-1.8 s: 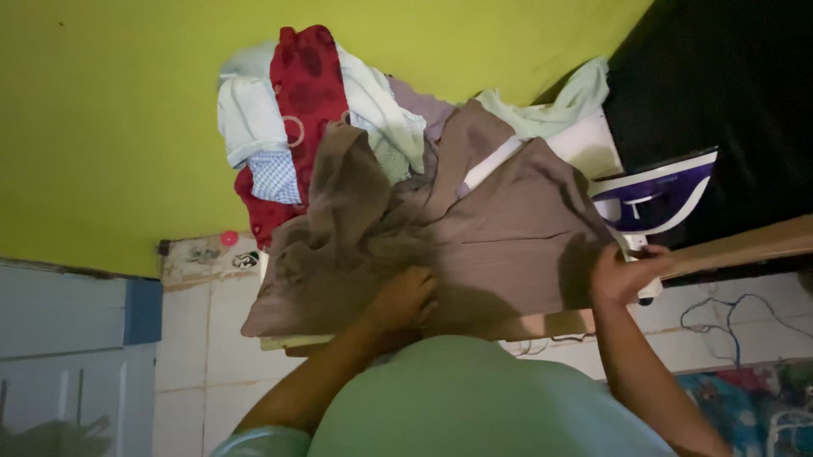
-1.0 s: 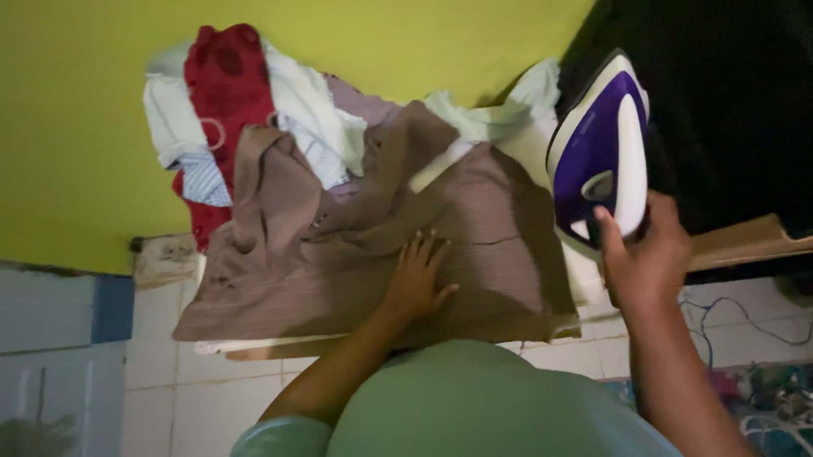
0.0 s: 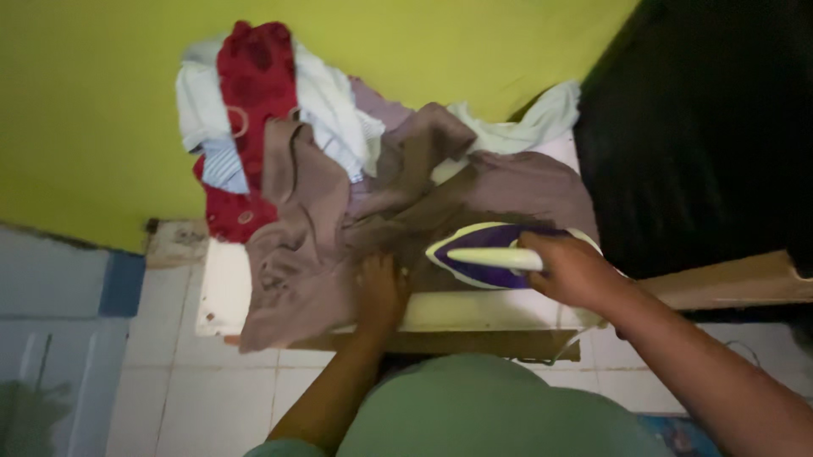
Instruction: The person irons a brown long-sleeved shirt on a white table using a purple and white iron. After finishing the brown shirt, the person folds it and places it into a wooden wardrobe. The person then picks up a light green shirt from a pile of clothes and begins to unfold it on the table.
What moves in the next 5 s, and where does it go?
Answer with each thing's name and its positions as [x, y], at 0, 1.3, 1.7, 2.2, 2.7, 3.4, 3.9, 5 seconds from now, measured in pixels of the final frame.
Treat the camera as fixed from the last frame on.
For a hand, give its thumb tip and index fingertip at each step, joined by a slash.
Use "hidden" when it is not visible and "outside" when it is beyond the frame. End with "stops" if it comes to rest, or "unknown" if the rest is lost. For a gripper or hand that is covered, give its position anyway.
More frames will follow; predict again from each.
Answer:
purple and white iron: [506, 256] [526, 252] [533, 251] [530, 248] [532, 257] [528, 263] [519, 259] [430, 265]
left hand: [410, 270]/[396, 251] [374, 289]/[361, 247] [327, 214]/[301, 200] [394, 172]/[384, 165] [337, 95]/[337, 87] [411, 267]/[403, 240] [387, 283]/[369, 249] [376, 307]/[341, 247]
right hand: [524, 276]/[520, 249] [529, 243]/[534, 232] [538, 242]/[545, 237] [537, 241]/[545, 238] [532, 250]/[546, 244] [518, 262]/[546, 254] [495, 242]/[528, 236] [408, 271]/[433, 250]

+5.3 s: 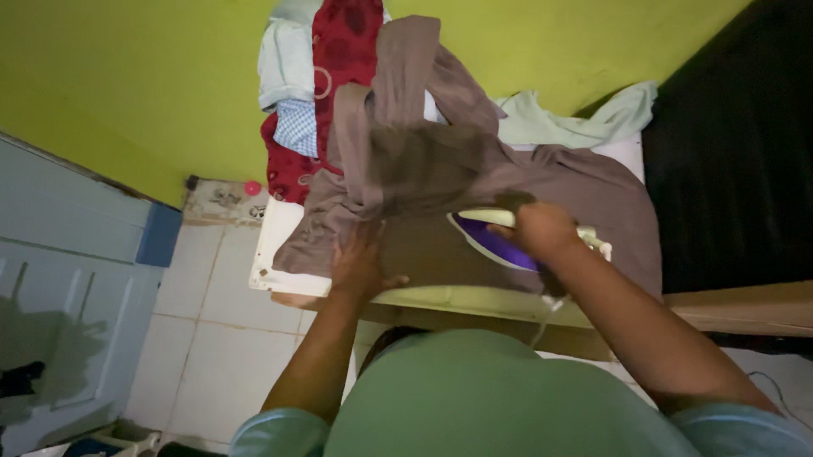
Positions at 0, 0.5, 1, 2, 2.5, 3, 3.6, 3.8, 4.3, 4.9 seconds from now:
purple and white iron: [511, 239] [545, 252] [540, 271] [570, 258] [568, 255] [445, 270] [400, 287] [408, 284] [513, 276] [398, 288]
brown long-sleeved shirt: [457, 197] [457, 197] [457, 208] [450, 194] [462, 212] [471, 213] [491, 218] [492, 222] [483, 220] [494, 220]
left hand: [406, 285]/[381, 219] [399, 283]/[375, 215] [448, 264]/[443, 227] [426, 258]/[420, 220] [470, 290]/[471, 267] [337, 278]/[327, 268] [342, 278]/[340, 274] stops
right hand: [487, 239]/[523, 241] [526, 248]/[568, 256] [520, 272]/[562, 279] [555, 248]/[592, 254] [554, 257]/[595, 246] [432, 281]/[455, 254] [382, 291]/[406, 271] [390, 285]/[417, 270] [492, 268]/[539, 280] [379, 294]/[406, 276]

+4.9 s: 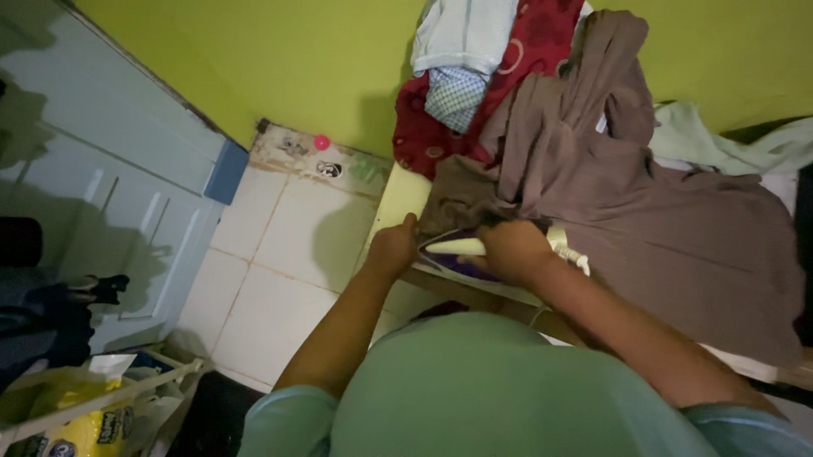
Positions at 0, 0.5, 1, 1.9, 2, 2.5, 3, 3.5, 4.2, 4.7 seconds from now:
purple and white iron: [480, 256] [583, 264] [545, 261] [609, 265] [646, 276] [610, 270] [626, 265] [665, 279] [732, 300] [732, 300]
brown long-sleeved shirt: [607, 209] [598, 206] [597, 207] [603, 204] [605, 205] [605, 203] [572, 193] [572, 193] [551, 192] [539, 203]
left hand: [413, 232]/[412, 225] [415, 230]/[412, 226] [418, 232]/[416, 225] [417, 232]/[416, 224] [419, 230]/[416, 224] [444, 227]/[450, 205] [467, 243]/[466, 203] [451, 235]/[452, 195] [432, 221]/[426, 209] [393, 216]/[397, 210]
right hand: [461, 259]/[489, 246] [567, 255]/[605, 270] [534, 258]/[568, 245] [595, 257]/[631, 263] [630, 262]/[659, 259] [584, 262]/[621, 276] [575, 254]/[609, 267] [616, 262]/[653, 281] [628, 206]/[666, 192] [512, 58]/[506, 47]

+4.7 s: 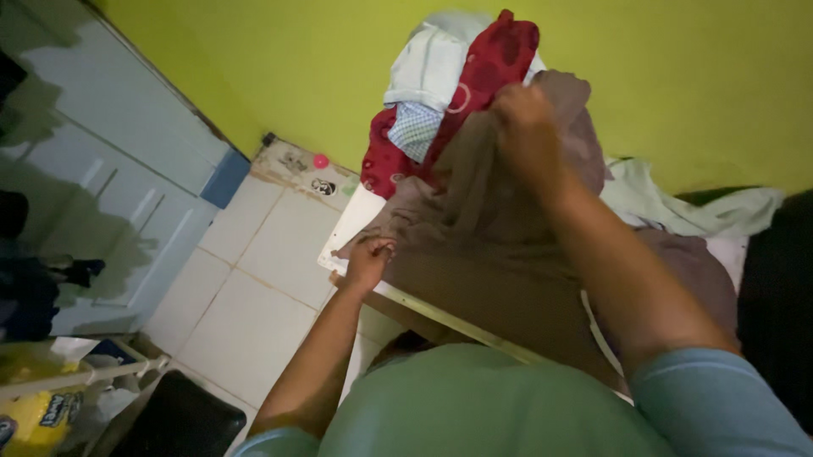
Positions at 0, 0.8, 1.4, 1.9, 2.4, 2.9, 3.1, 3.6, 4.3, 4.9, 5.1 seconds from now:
purple and white iron: [594, 322] [594, 322] [594, 322] [594, 322] [594, 322] [594, 322] [594, 322] [594, 322] [594, 322] [594, 322] [741, 437]
brown long-sleeved shirt: [521, 248] [529, 252] [524, 239] [522, 239] [527, 234] [524, 236] [516, 230] [519, 237] [508, 246] [515, 251] [519, 251]
left hand: [389, 247]/[394, 243] [387, 222]/[381, 226] [369, 226]/[372, 213] [377, 214]/[354, 208] [371, 229]/[364, 204] [386, 207]/[367, 205] [361, 200]/[357, 202] [353, 202]/[354, 200] [347, 216]/[348, 212] [480, 291]/[487, 243] [484, 297]/[488, 245]
right hand: [504, 115]/[499, 105] [588, 271]/[614, 265] [651, 208]/[657, 219] [682, 306]/[693, 270] [786, 235]/[767, 237] [724, 255]/[709, 260] [713, 221]/[706, 224] [738, 249]/[735, 254] [683, 332]/[687, 328] [645, 371]/[673, 320] [661, 397]/[693, 347]

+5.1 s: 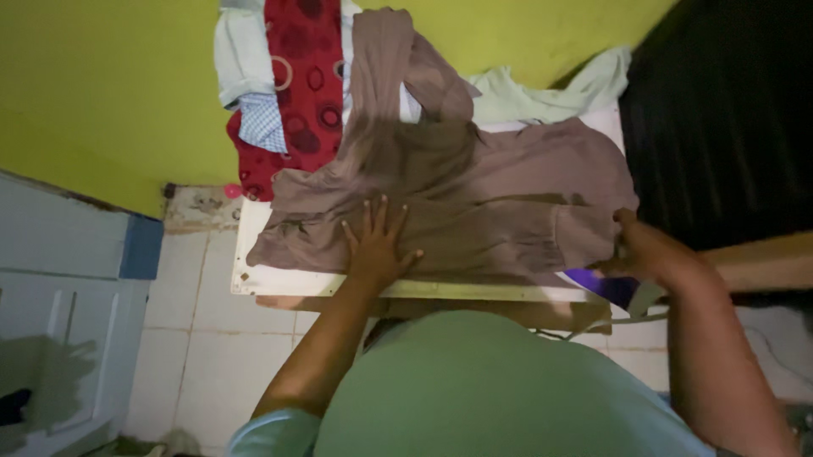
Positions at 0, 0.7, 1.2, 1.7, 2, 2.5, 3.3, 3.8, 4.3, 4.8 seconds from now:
purple and white iron: [605, 282] [626, 327] [398, 241] [382, 249] [382, 248] [391, 257] [462, 242] [453, 229] [453, 234] [545, 251]
brown long-sleeved shirt: [434, 201] [449, 207] [457, 196] [467, 205] [471, 204] [465, 202] [455, 194] stops
left hand: [421, 257]/[405, 207] [379, 244]/[368, 222] [313, 252]/[316, 235] [311, 248]/[310, 243] [316, 250]/[315, 244] [354, 276]/[337, 240] [382, 265]/[366, 224] [401, 267]/[385, 223] [400, 270]/[382, 222] [395, 271]/[374, 219]
right hand: [602, 273]/[614, 217] [669, 374]/[672, 337] [410, 250]/[439, 227] [385, 250]/[411, 231] [387, 255]/[413, 235] [393, 266]/[412, 244] [468, 238]/[511, 239] [449, 225]/[486, 222] [448, 228]/[483, 222] [534, 236]/[565, 240]

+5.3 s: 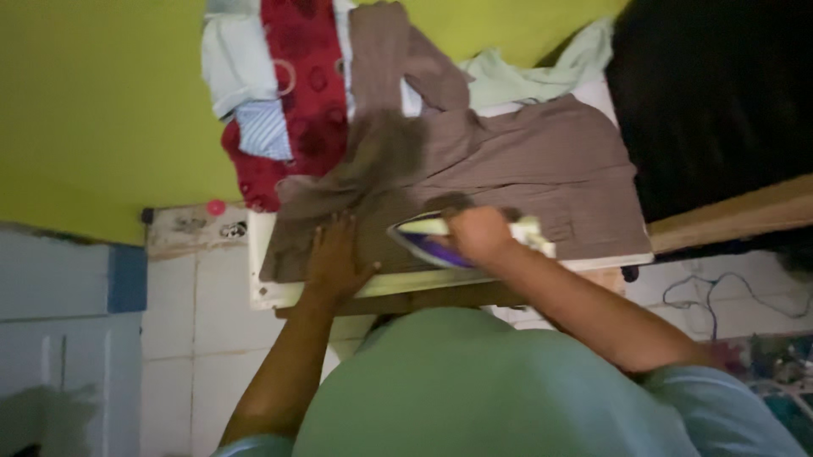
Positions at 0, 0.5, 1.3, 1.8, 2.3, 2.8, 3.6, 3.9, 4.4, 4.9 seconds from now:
purple and white iron: [451, 239] [560, 217] [561, 211] [515, 233] [357, 241] [357, 241] [407, 233] [392, 224] [452, 229] [442, 213]
brown long-sleeved shirt: [438, 184] [438, 184] [423, 179] [392, 204] [395, 187] stops
left hand: [379, 266]/[350, 215] [365, 254]/[338, 202] [415, 248]/[409, 207] [371, 264]/[347, 226] [340, 289]/[274, 259] [339, 284]/[285, 258] [331, 267]/[294, 244] [356, 268]/[331, 238] [360, 267]/[331, 237] [366, 269]/[327, 234]
right hand: [434, 239]/[462, 226] [539, 201]/[570, 198] [547, 190]/[572, 192] [502, 225]/[540, 231] [349, 255]/[360, 228] [345, 255]/[354, 229] [392, 239]/[401, 216] [383, 234]/[396, 210] [437, 235]/[446, 209] [430, 220]/[442, 194]

